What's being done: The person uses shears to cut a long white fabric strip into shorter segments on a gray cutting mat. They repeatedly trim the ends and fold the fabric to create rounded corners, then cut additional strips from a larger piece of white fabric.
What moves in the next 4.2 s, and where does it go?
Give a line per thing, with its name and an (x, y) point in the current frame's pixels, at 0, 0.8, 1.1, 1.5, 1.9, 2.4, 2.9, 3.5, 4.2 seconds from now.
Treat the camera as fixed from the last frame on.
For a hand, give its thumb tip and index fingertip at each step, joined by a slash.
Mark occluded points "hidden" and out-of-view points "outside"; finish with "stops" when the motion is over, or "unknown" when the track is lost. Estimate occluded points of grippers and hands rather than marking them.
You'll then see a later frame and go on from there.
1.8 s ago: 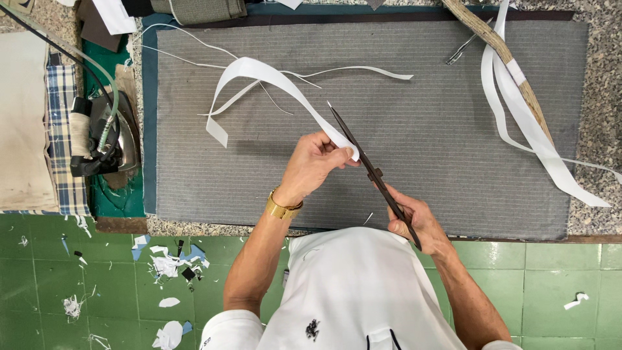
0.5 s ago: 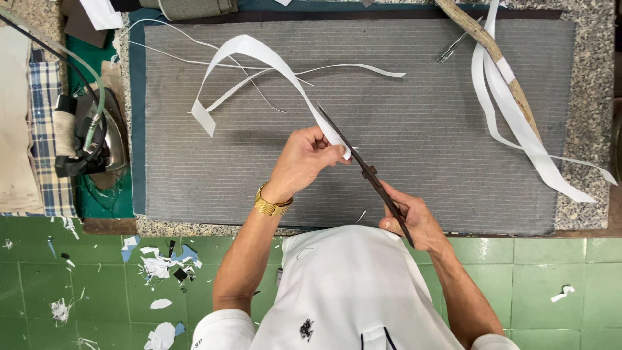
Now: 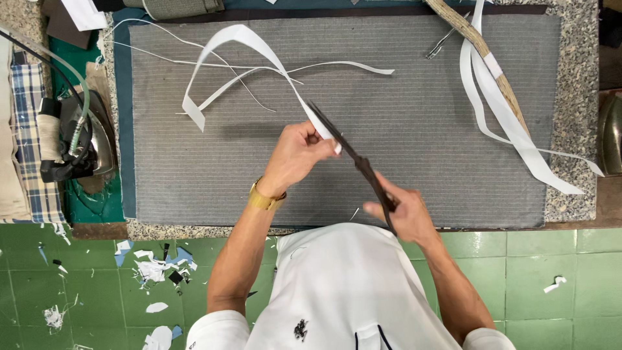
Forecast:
large dark metal shears: (363, 164) (443, 94) stops
white fabric strip with rounded end: (255, 42) (256, 114) (259, 116) (249, 131) (259, 142) (257, 142) (257, 142) (280, 157) (341, 184)
left hand: (345, 146)/(337, 146) (319, 161)/(330, 143) (322, 160)/(327, 156) (324, 137)/(330, 135) (339, 156)/(345, 138) (341, 161)/(341, 139) (338, 154)/(342, 139) (342, 137)/(339, 134) (349, 134)/(350, 136)
right hand: (366, 210)/(372, 172) (434, 131)/(445, 105) (337, 148)/(335, 130) (357, 184)/(361, 186) (377, 159)/(378, 146) (361, 159)/(355, 146) (404, 145)/(405, 139) (415, 134)/(417, 122) (433, 133)/(436, 123)

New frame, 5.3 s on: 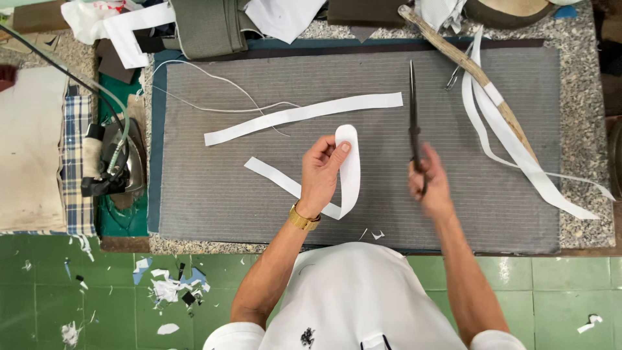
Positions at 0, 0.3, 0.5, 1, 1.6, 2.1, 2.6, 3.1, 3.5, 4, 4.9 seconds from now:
large dark metal shears: (414, 131) (367, 165) stops
left hand: (346, 143)/(348, 144) (341, 143)/(344, 147) (343, 143)/(344, 146) (344, 144)/(347, 145) (341, 144)/(342, 151) stops
right hand: (409, 174)/(422, 148) (374, 214)/(362, 183) (373, 223)/(365, 183) (378, 220)/(366, 186) (366, 220)/(366, 181) (364, 221)/(365, 180) (364, 220)/(365, 183) (364, 219)/(366, 182) (366, 220)/(368, 182) stops

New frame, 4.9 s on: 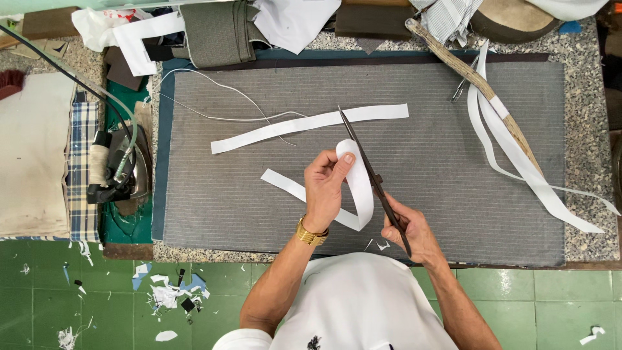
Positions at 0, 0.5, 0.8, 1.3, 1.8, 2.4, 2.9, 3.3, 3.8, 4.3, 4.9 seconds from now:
large dark metal shears: (375, 180) (374, 180) (375, 181) (377, 182) (381, 180) (406, 119) (427, 138) (379, 190) (377, 193) stops
white fabric strip with rounded end: (359, 226) (353, 228) (351, 230) (349, 233) (322, 240) (273, 198) (286, 143) (278, 100) (282, 96) (275, 94) (273, 95)
left hand: (349, 155)/(349, 162) (347, 156)/(347, 161) (346, 157)/(347, 162) (347, 158)/(346, 164) (357, 165)/(351, 168) (363, 173)/(362, 168) (380, 164)/(381, 168) (358, 152)/(360, 157) (356, 152)/(356, 156) stops
right hand: (379, 230)/(379, 194) (378, 231)/(379, 194) (379, 231)/(380, 194) (381, 231)/(381, 195) (385, 226)/(389, 191) (379, 160)/(397, 142) (394, 179)/(406, 160) (384, 235)/(373, 204) (382, 239)/(375, 206) stops

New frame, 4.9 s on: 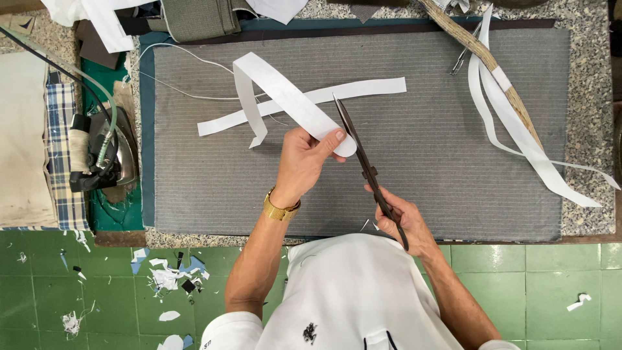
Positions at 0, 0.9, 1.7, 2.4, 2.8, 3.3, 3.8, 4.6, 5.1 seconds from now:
large dark metal shears: (369, 173) (370, 173) (372, 171) (371, 172) (371, 172) (372, 172) (374, 173) (416, 140) (455, 119)
white fabric strip with rounded end: (257, 68) (258, 68) (260, 64) (259, 63) (260, 63) (260, 63) (263, 61) (253, 128) (248, 128)
left hand: (346, 133)/(346, 136) (345, 133)/(344, 136) (344, 133)/(344, 131) (343, 134)/(343, 131) (342, 135)/(341, 132) (341, 137)/(340, 133) (343, 136)/(341, 133) (332, 128)/(349, 126) (330, 127)/(339, 128)
right hand: (376, 221)/(371, 187) (375, 218)/(373, 187) (379, 217)/(378, 186) (380, 217)/(375, 188) (379, 216)/(377, 186) (379, 217)/(378, 186) (379, 218)/(379, 186) (402, 173)/(410, 159) (443, 153)/(457, 130)

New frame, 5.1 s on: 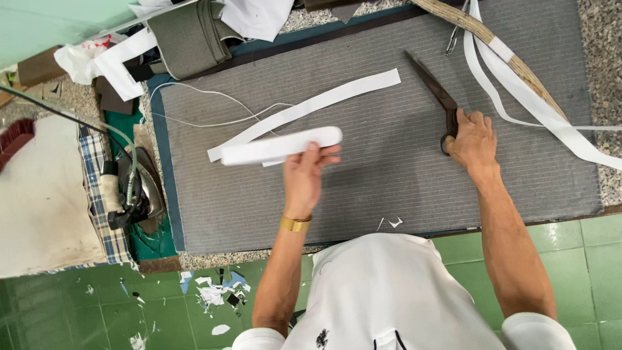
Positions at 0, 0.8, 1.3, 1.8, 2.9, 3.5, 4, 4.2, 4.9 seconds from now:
white fabric strip with rounded end: (238, 154) (246, 51) stops
long white fabric strip: (300, 109) (297, 87) (297, 132) (253, 166) (269, 182) (273, 182) (272, 177) (271, 170) (275, 159)
left hand: (313, 140)/(324, 138) (321, 150)/(326, 153) (342, 148)/(345, 144) (343, 165)/(337, 152) (351, 175)/(351, 163) (349, 170)/(351, 162) (363, 173)/(363, 165) (358, 169)/(361, 166) (358, 165)/(358, 167)
right hand: (448, 139)/(459, 113) (375, 105)/(381, 101) (373, 158)/(367, 156) (374, 187)/(372, 170) (374, 177)/(369, 173) (370, 171)/(367, 175) (369, 167)/(367, 173) (365, 169)/(365, 174) (369, 163)/(368, 158)

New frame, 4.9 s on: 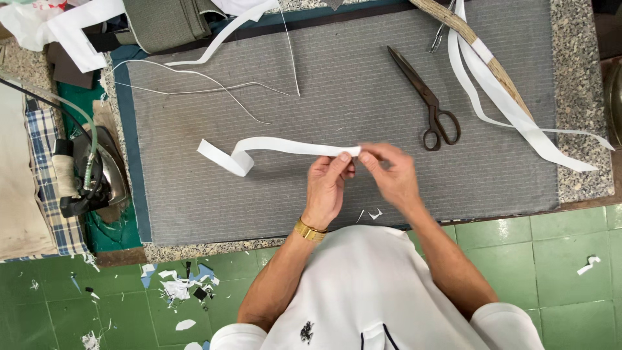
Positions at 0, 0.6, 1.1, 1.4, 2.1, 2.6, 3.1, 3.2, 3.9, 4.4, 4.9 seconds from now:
large dark metal shears: (431, 100) (425, 105) (360, 174) (359, 175) (361, 174) (400, 105) (416, 71) stops
long white fabric strip: (260, 143) (237, 112) (223, 109) (218, 112) (219, 109) (260, 109) (260, 109) (260, 109) (290, 65) (253, 16) (253, 16)
thin white fabric trimmings: (195, 78) (195, 78) (195, 78) (195, 78) (195, 78) (195, 78) (195, 78) (195, 78) (130, 89) (235, 230) (295, 274)
left hand: (348, 153)/(347, 156) (331, 144)/(330, 141) (314, 131)/(311, 132) (312, 131)/(310, 133) (314, 130)/(311, 132) (344, 169)/(341, 166) (254, 140)/(250, 118) (247, 133)/(242, 111) (169, 92)/(168, 83) (220, 249)/(222, 248) (341, 125)/(331, 108)
right hand: (360, 152)/(358, 147) (422, 143)/(430, 115) (370, 217)/(365, 189) (368, 218)/(366, 188) (368, 213)/(368, 185) (397, 136)/(407, 125) (338, 100)/(332, 92) (297, 106)/(292, 98) (320, 73)/(321, 69) (303, 24)/outside (492, 110)/(516, 93)

